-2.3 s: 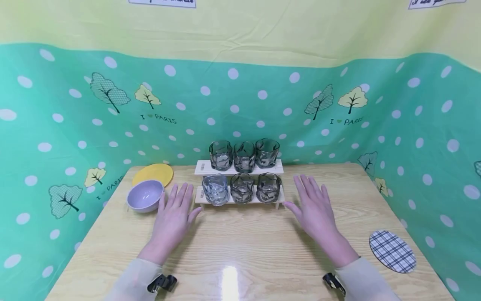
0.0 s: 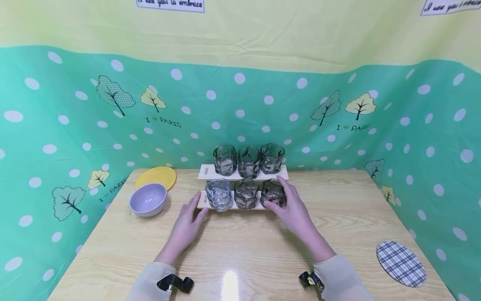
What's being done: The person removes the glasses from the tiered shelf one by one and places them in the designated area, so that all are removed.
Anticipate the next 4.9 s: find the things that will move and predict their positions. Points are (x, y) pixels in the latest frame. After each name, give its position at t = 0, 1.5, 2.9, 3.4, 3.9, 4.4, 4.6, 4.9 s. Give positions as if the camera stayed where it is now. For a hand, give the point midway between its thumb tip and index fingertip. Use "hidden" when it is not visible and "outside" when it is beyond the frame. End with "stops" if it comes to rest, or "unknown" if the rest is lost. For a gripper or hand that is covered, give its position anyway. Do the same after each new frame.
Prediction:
smoky brown glass: (274, 193) (274, 194) (295, 185) (303, 183) (306, 183) (309, 185) (307, 187) (307, 189)
right hand: (270, 189) (270, 190) (293, 180) (302, 177) (306, 178) (308, 180) (307, 183) (306, 184)

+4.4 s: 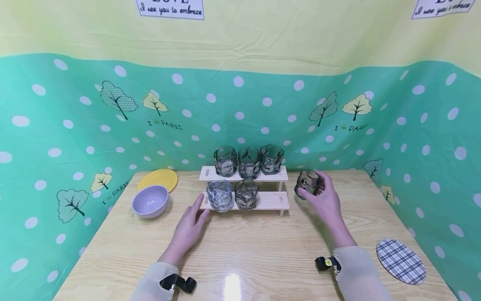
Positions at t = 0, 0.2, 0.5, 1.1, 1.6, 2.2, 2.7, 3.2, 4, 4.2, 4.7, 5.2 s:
right hand: (307, 180) (306, 183) (305, 184) (307, 186) (306, 187) (306, 186) (305, 177) (283, 176) (259, 188) (256, 191) (248, 194) (245, 194)

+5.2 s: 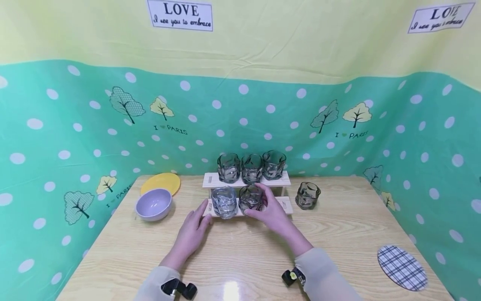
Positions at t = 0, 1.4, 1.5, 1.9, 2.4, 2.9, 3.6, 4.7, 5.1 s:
smoky brown glass: (251, 199) (257, 201) (257, 201) (267, 201) (285, 198) (301, 192) (328, 183) (337, 195) (333, 198)
right hand: (248, 198) (253, 201) (255, 201) (264, 201) (284, 197) (302, 189) (330, 180) (339, 193) (336, 197)

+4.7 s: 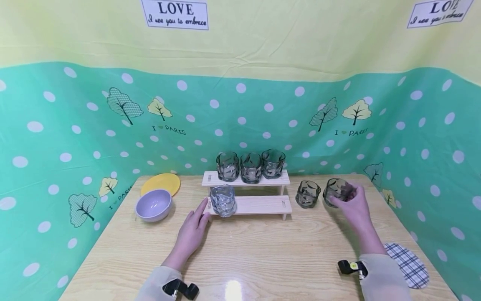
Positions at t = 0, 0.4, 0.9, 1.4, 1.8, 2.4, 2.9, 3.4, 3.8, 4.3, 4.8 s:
right hand: (339, 191) (336, 196) (334, 197) (334, 197) (337, 188) (327, 175) (289, 179) (254, 190) (236, 195) (226, 197) (221, 197)

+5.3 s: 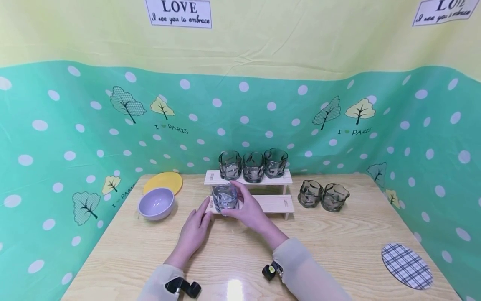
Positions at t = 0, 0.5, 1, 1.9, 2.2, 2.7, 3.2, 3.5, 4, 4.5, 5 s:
clear bluish glass: (225, 198) (226, 199) (225, 199) (232, 199) (237, 198) (250, 197) (269, 198) (283, 198) (298, 197) (323, 195) (350, 192)
right hand: (223, 197) (221, 196) (221, 198) (228, 199) (234, 197) (246, 197) (267, 197) (282, 196) (297, 195) (321, 191) (351, 189)

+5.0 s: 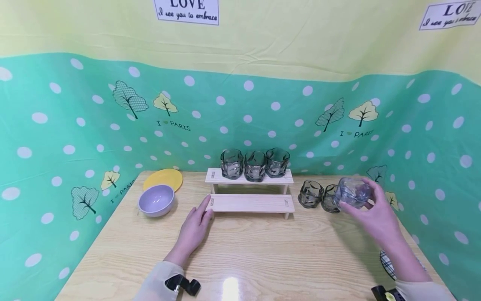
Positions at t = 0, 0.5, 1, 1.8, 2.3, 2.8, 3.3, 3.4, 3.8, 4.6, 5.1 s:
clear bluish glass: (352, 193) (366, 196) (366, 201) (358, 202) (353, 200) stops
right hand: (352, 190) (367, 194) (368, 198) (358, 198) (352, 196) (350, 193) (350, 185) (347, 181) (321, 170) (282, 160) (277, 158)

